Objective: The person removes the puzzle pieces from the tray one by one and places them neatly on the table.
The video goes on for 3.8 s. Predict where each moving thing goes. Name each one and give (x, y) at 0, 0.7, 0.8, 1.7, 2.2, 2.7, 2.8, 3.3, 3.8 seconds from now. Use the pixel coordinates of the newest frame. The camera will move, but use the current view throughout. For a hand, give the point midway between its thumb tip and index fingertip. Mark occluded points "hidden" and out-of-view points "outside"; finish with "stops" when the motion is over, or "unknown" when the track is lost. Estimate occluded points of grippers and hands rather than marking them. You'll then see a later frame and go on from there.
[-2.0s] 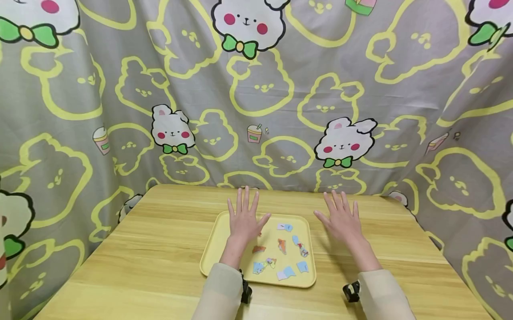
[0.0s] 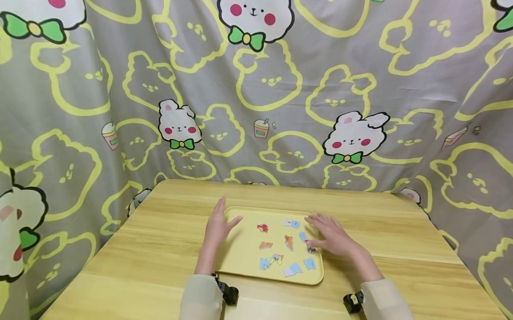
long blue and red puzzle piece: (307, 243) (307, 243) (307, 243) (307, 242) (306, 241) (303, 236) (304, 235) (305, 227) (311, 226)
left hand: (231, 208) (225, 220) (224, 221) (223, 223) stops
right hand: (308, 231) (306, 240) (307, 241) (306, 243) (307, 243) (304, 238) (304, 236) (306, 229) (312, 229)

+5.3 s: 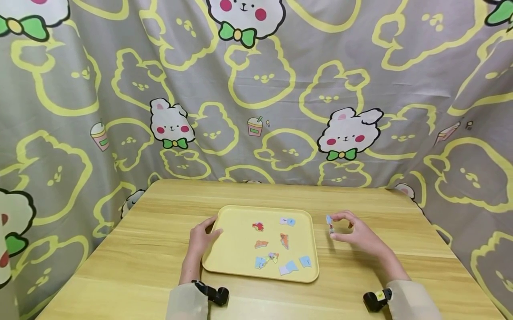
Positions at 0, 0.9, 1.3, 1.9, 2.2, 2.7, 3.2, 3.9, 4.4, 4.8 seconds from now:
long blue and red puzzle piece: (330, 226) (330, 231) (328, 234) stops
right hand: (331, 227) (331, 233) (330, 237) (328, 240) (328, 239) (324, 240) (314, 249) (306, 260) stops

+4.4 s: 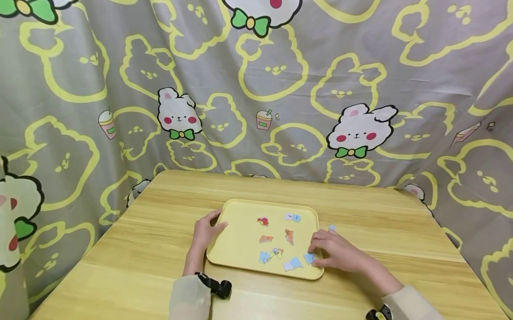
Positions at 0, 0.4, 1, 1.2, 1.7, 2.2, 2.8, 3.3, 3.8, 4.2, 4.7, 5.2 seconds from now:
small light blue puzzle piece: (309, 259) (310, 259) (309, 249) (310, 247) (313, 244) (320, 241) (333, 238) (340, 238) (349, 238) stops
right hand: (311, 262) (312, 262) (312, 253) (313, 250) (315, 248) (323, 246) (335, 243) (342, 243) (351, 242) (356, 242) stops

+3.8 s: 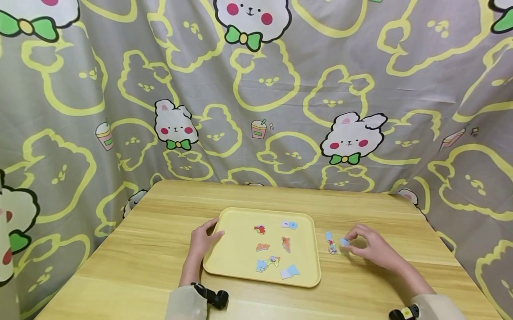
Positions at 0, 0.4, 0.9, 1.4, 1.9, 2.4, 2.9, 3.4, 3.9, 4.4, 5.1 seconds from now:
right hand: (346, 247) (352, 247) (351, 248) (351, 248) (350, 247) (339, 240) (319, 238) (298, 242) (287, 248) stops

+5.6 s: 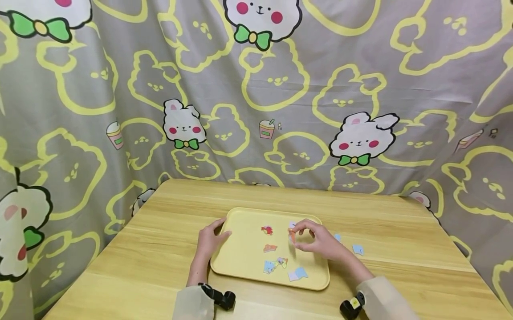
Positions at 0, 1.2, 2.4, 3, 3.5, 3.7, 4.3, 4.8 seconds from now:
orange puzzle piece: (293, 237) (312, 236) (347, 239) (362, 242) (373, 243) (373, 245) (376, 253) (375, 253)
right hand: (293, 241) (313, 241) (348, 244) (364, 246) (375, 247) (375, 249) (377, 257) (377, 258)

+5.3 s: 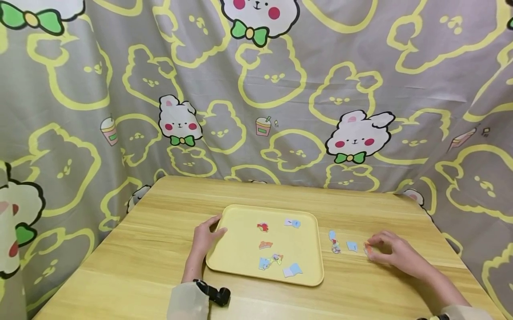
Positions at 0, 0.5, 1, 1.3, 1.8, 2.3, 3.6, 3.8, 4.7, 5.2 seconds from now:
lilac and blue puzzle piece: (293, 223) (293, 223) (293, 223) (293, 223) (293, 223) (292, 224) (297, 218) (298, 220) (307, 223) (320, 226)
right hand: (369, 251) (350, 241) (332, 234) (321, 231) (305, 227) (296, 227) (301, 224) (302, 225) (312, 229) (325, 232)

